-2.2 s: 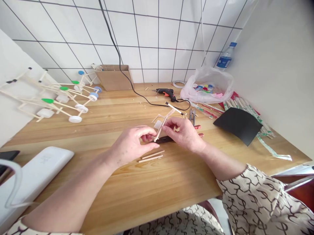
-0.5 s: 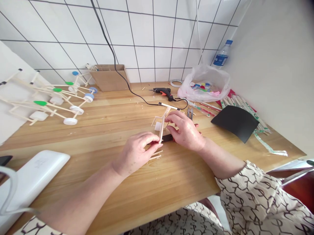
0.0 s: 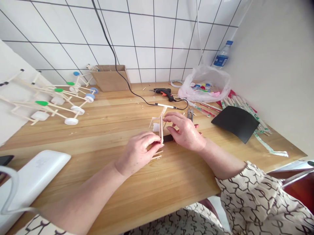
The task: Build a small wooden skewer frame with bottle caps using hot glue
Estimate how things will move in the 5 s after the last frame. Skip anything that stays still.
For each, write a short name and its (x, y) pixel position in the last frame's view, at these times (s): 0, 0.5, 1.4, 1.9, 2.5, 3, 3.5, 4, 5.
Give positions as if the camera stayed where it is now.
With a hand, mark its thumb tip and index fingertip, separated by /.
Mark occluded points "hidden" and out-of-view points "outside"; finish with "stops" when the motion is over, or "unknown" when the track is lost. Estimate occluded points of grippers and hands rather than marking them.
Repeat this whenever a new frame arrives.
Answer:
wooden skewer bicycle frame with white cap wheel: (161, 124) (160, 124) (159, 124) (158, 124) (160, 124) (152, 120) (154, 117) stops
left hand: (161, 143)/(162, 145) (149, 137)/(154, 135) (150, 128)/(154, 119) (150, 127)/(154, 119) (149, 129)/(157, 120) (145, 128)/(151, 126) (151, 133)/(146, 144) (157, 136)/(155, 145) (154, 141)/(156, 144)
right hand: (171, 127)/(162, 123) (172, 128)/(161, 124) (172, 128)/(163, 126) (164, 141)/(161, 142) (160, 144)/(160, 143) (161, 137)/(161, 138) (164, 134)/(164, 135) (162, 136)/(161, 136) (160, 136)/(161, 139)

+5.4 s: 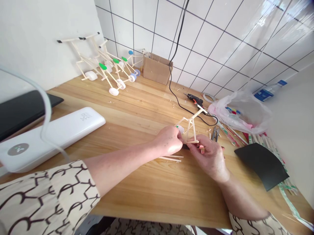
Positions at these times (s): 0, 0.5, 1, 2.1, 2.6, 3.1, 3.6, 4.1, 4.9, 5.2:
wooden skewer bicycle frame with white cap wheel: (191, 124) (192, 124) (191, 124) (193, 124) (194, 127) (194, 130) stops
left hand: (179, 145)/(182, 147) (178, 145)/(181, 147) (180, 145)/(182, 147) (183, 143)/(181, 147) (185, 138)/(185, 141) (176, 147)/(182, 144) (178, 149)/(179, 146) (179, 148)/(179, 145) (186, 144)/(186, 149) (186, 145)/(185, 149)
right hand: (189, 143)/(188, 147) (189, 143)/(187, 147) (190, 143)/(188, 148) (190, 143)/(188, 146) (191, 145)/(190, 149) (190, 148)/(189, 152) (193, 149)/(190, 153) (191, 147)/(189, 150) (196, 147)/(191, 151) (206, 137)/(203, 137)

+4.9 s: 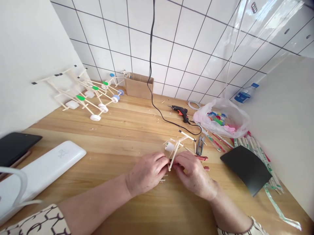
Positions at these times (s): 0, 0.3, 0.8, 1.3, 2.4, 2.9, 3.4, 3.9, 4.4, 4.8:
red-handled pliers: (182, 167) (182, 167) (184, 165) (181, 166) (179, 174) stops
bunch of short wooden sticks: (164, 178) (164, 178) (164, 178) (164, 178) (164, 178) (164, 178) (164, 178) (158, 178) (158, 182) (163, 190)
left hand: (167, 162)/(167, 167) (168, 164)/(167, 168) (168, 164)/(167, 168) (165, 160)/(165, 165) (162, 157)/(161, 161) (163, 158)/(161, 162) (164, 160)/(162, 162) (155, 175)/(151, 172) (152, 181)/(148, 186) (154, 184)/(150, 191)
right hand: (176, 164)/(171, 169) (187, 151)/(184, 151) (186, 170)/(184, 159) (183, 169)/(182, 166) (181, 153)/(181, 156) (181, 153)/(181, 156) (181, 153)/(180, 154) (191, 155)/(186, 149) (188, 154)/(185, 154) (189, 158)/(188, 162)

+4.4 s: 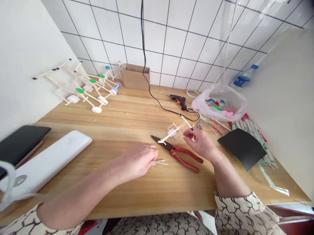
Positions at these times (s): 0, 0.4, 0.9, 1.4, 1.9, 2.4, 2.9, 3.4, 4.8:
bunch of short wooden sticks: (159, 162) (163, 166) (167, 158) (164, 159) (166, 158) (166, 157) (165, 155) (161, 158) (160, 155)
left hand: (154, 161)/(150, 165) (155, 162)/(152, 167) (162, 160)/(160, 164) (163, 159)/(160, 163) (166, 160)/(166, 164) (166, 161)/(164, 165) (164, 159)/(164, 163) (165, 157)/(162, 164) (164, 154)/(159, 157)
right hand: (186, 137)/(183, 137) (186, 140)/(186, 143) (171, 164)/(174, 164) (170, 155)/(172, 160) (169, 157)/(170, 164) (168, 157)/(169, 164) (165, 157)/(167, 162) (169, 147)/(171, 158) (163, 165)/(169, 170)

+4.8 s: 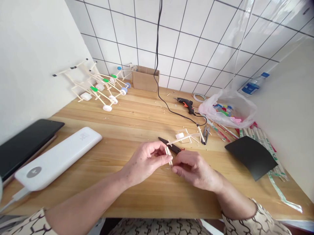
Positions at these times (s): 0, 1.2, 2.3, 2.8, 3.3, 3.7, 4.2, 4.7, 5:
bunch of short wooden sticks: (169, 157) (169, 171) (167, 165) (168, 165) (165, 155) (169, 157) (168, 171) (167, 170) (164, 174)
left hand: (174, 157)/(168, 160) (174, 171)/(168, 175) (173, 162)/(170, 166) (171, 164)/(168, 167) (173, 161)/(167, 156) (174, 159)/(169, 160) (173, 169)/(170, 173) (173, 168)/(166, 174) (173, 168)/(166, 174)
right hand: (172, 168)/(177, 174) (172, 167)/(175, 170) (173, 157)/(177, 162) (172, 162)/(172, 165) (170, 164)/(174, 169) (169, 169)/(174, 173) (172, 161)/(174, 166) (171, 163)/(173, 168) (171, 165)/(175, 170)

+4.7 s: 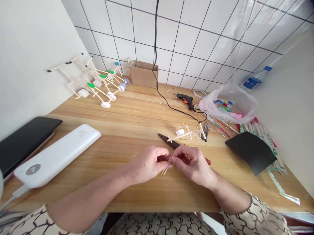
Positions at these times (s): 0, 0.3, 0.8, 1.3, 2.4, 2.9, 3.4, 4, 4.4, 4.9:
wooden skewer bicycle frame with white cap wheel: (186, 133) (186, 133) (186, 133) (186, 133) (184, 131) (186, 133) (186, 134) (186, 133) (186, 133) (196, 125)
bunch of short wooden sticks: (167, 166) (165, 170) (170, 157) (171, 156) (162, 145) (162, 144) (163, 144) (165, 147) (165, 148) (164, 143)
left hand: (173, 163)/(167, 170) (173, 164)/(166, 170) (172, 157)/(170, 162) (172, 155)/(172, 159) (165, 146)/(160, 149) (165, 145)/(160, 148) (166, 145)/(161, 148) (166, 149)/(162, 152) (166, 149)/(163, 151) (166, 146)/(161, 148)
right hand: (171, 159)/(174, 164) (171, 161)/(175, 166) (174, 155)/(177, 159) (176, 152)/(177, 158) (197, 133)/(190, 125) (195, 135)/(189, 127) (195, 135)/(189, 128) (176, 155)/(166, 146) (175, 155)/(165, 147) (175, 142)/(169, 138)

